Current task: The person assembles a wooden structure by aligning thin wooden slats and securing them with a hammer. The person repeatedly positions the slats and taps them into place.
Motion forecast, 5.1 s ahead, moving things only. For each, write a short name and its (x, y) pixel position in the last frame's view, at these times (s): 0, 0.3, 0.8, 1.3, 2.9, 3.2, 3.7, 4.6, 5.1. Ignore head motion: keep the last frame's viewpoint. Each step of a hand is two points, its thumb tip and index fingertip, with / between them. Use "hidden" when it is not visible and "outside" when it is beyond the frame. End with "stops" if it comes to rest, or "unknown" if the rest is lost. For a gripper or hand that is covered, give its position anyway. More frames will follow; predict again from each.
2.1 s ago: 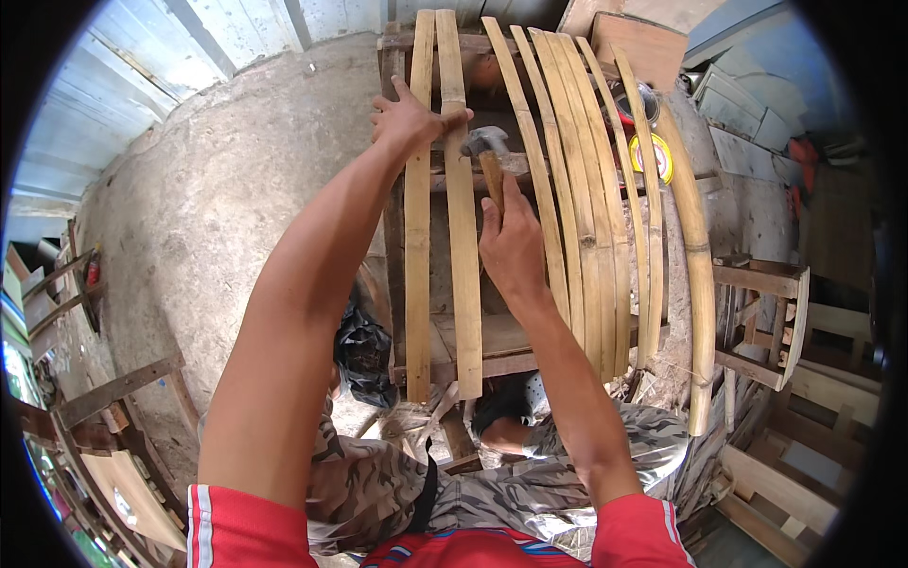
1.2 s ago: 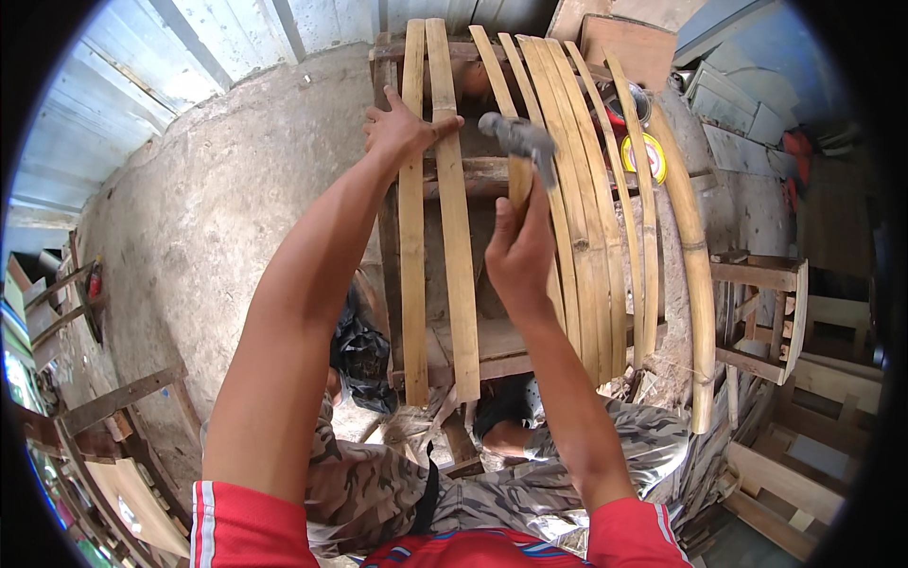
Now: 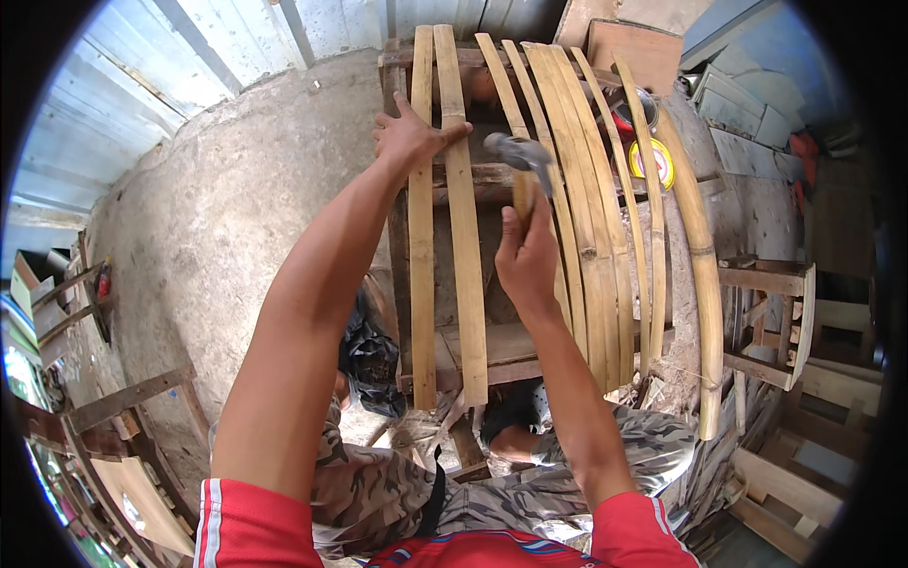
claw hammer with wooden handle: (524, 190) (517, 183) (497, 193) (513, 184) (482, 185) (507, 182) (646, 305) (532, 357) (500, 381)
left hand: (470, 134)/(389, 95) (466, 133)/(387, 96) (475, 134)/(393, 94) (470, 135)/(387, 97) (469, 132)/(392, 95) (467, 131)/(394, 97) (459, 141)/(438, 105) (477, 346)/(488, 275) (466, 304)/(490, 280)
right hand: (503, 211)/(524, 185) (505, 202)/(520, 178) (496, 214)/(511, 188) (499, 206)/(516, 180) (487, 208)/(502, 182) (507, 210)/(523, 185) (637, 324)/(644, 305) (534, 378)/(540, 356) (502, 398)/(514, 382)

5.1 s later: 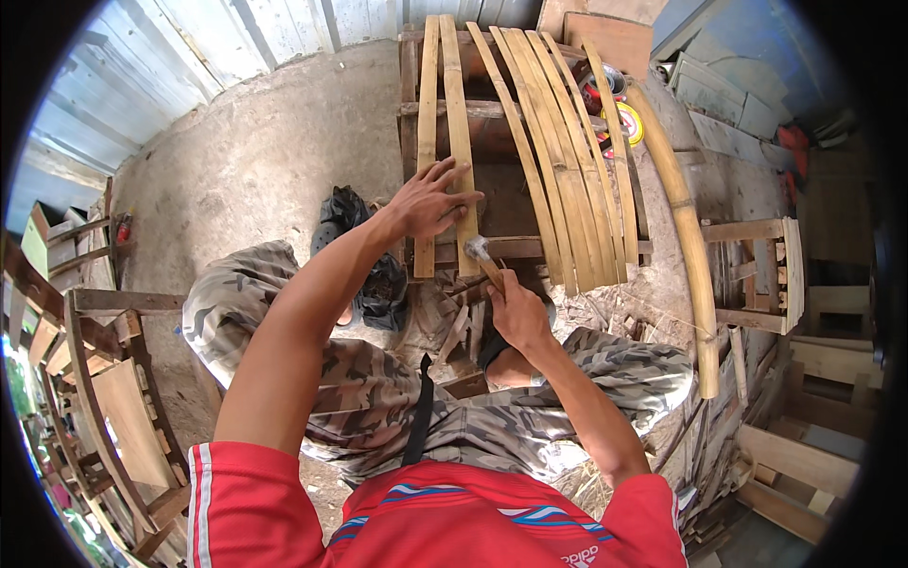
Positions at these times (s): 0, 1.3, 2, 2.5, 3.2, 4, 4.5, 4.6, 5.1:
claw hammer with wooden handle: (491, 270) (613, 195) (602, 184) (650, 218) (625, 224) (606, 186) (617, 182) (611, 172) (584, 155)
black plastic bag: (345, 212) (345, 212) (345, 212) (345, 212) (345, 212) (335, 210) (339, 223) (327, 226) (317, 278)
left hand: (460, 212)/(479, 194) (459, 216)/(441, 178) (466, 162)/(414, 125) (435, 207)/(386, 187) (394, 186)/(364, 169) (350, 239)/(318, 216) (321, 214)/(316, 215) (313, 212)/(306, 212) (291, 252)/(281, 251)
right hand: (493, 285)/(503, 273) (603, 208)/(619, 216) (596, 194)/(611, 203) (633, 215)/(643, 230) (608, 228)/(619, 245) (591, 199)/(603, 206) (598, 189)/(613, 205) (594, 182)/(610, 201) (575, 168)/(595, 185)

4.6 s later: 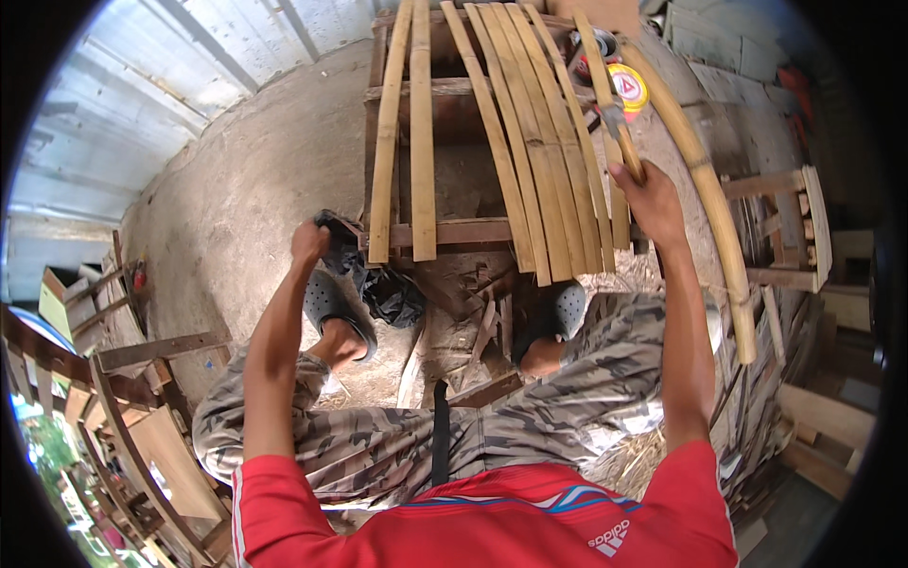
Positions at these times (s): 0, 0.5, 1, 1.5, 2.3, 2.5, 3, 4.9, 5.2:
claw hammer with wooden handle: (629, 151) (596, 137) (609, 153) (604, 180) (443, 301) (486, 294) (493, 287) (489, 296) (487, 293)
black plastic bag: (338, 243) (325, 304) (447, 346) (452, 279) (430, 280) (444, 292) (448, 286) stops
left hand: (324, 227)/(317, 227) (303, 279)/(294, 277) (439, 319)/(424, 318) (458, 280)/(445, 279) (447, 322)/(438, 290) (449, 314)/(426, 292) (418, 280)/(411, 275) (433, 284)/(436, 279) (430, 280)/(431, 277)
right hand: (611, 165)/(631, 182) (588, 155)/(613, 169) (602, 168)/(625, 181) (594, 197)/(620, 207) (440, 314)/(446, 306) (475, 306)/(490, 310) (478, 295)/(489, 303) (479, 307)/(493, 315) (477, 304)/(493, 315)

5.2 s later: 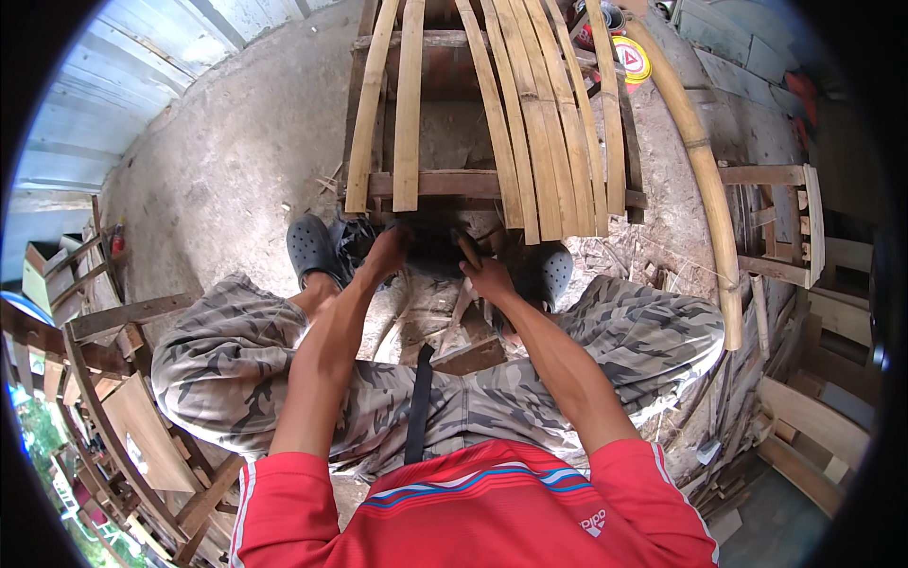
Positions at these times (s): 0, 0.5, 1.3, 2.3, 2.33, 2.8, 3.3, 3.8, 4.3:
left hand: (410, 238)/(411, 235) (423, 242)/(427, 234) (415, 243)/(414, 239) (436, 265)/(429, 267) (436, 266)/(430, 267) (428, 253)/(428, 243) (426, 254)/(430, 250) (427, 255)/(428, 253) (433, 236)/(434, 235)
right hand: (459, 264)/(475, 276) (446, 252)/(454, 245) (455, 250)/(462, 246) (462, 275)/(473, 268) (462, 275)/(474, 268) (463, 270)/(476, 264) (463, 269)/(476, 262) (462, 265)/(477, 261) (478, 257)/(493, 250)

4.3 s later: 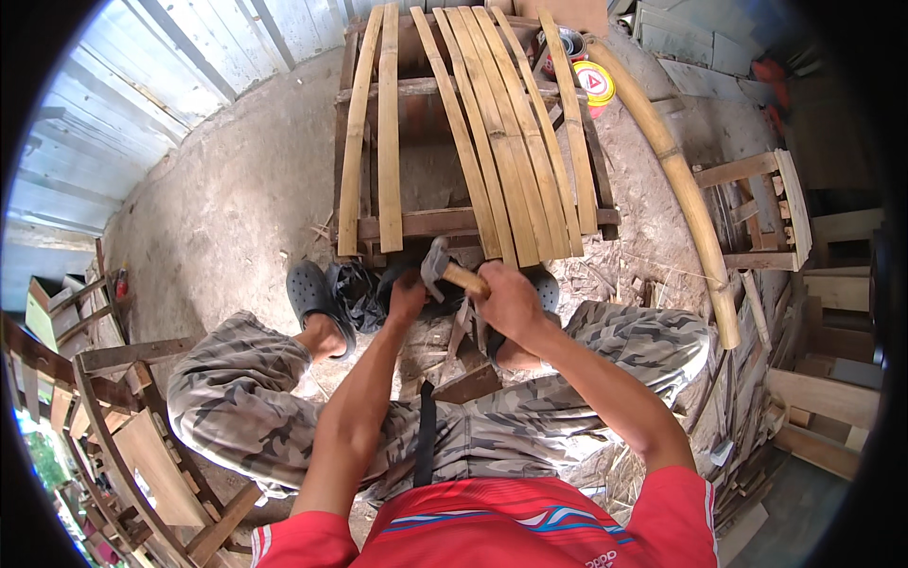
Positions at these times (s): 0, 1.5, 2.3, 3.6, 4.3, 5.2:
claw hammer with wooden handle: (463, 278) (468, 225) (465, 217) (443, 206) (440, 207) (444, 201)
thin bamboo slat: (458, 125) (435, 103) (413, 101) stops
left hand: (428, 275)/(429, 274) (412, 233)/(411, 234) (336, 203)/(341, 204) (350, 207)/(353, 211) (358, 209)/(355, 212) (360, 208)/(356, 210)
right hand: (470, 292)/(484, 284) (453, 248)/(467, 214) (436, 237)/(451, 221) (424, 228)/(436, 230) stops

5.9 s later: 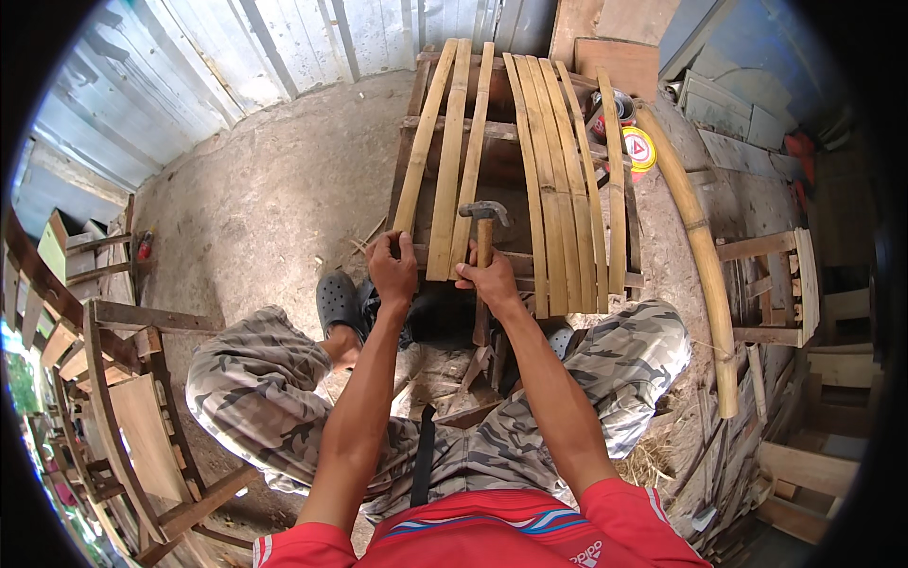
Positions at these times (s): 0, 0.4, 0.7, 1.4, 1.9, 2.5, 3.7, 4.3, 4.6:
claw hammer with wooden handle: (484, 243) (481, 246) (488, 246) (509, 247) (504, 252) (499, 254) (507, 258) (496, 241) (501, 207)
left hand: (405, 234)/(399, 235) (408, 235)/(403, 233) (428, 245)/(423, 239) (464, 266)/(453, 272) (455, 262)/(447, 265) (165, 132)/(159, 136) (438, 233)/(439, 225) (462, 296)/(449, 245) (464, 299)/(453, 246)
right hand: (456, 265)/(470, 265) (460, 267)/(470, 266) (465, 266)/(474, 263) (475, 270)/(492, 267) (474, 274)/(485, 272) (473, 275)/(484, 274) (472, 278)/(485, 276) (474, 260)/(482, 252) (471, 228)/(484, 223)

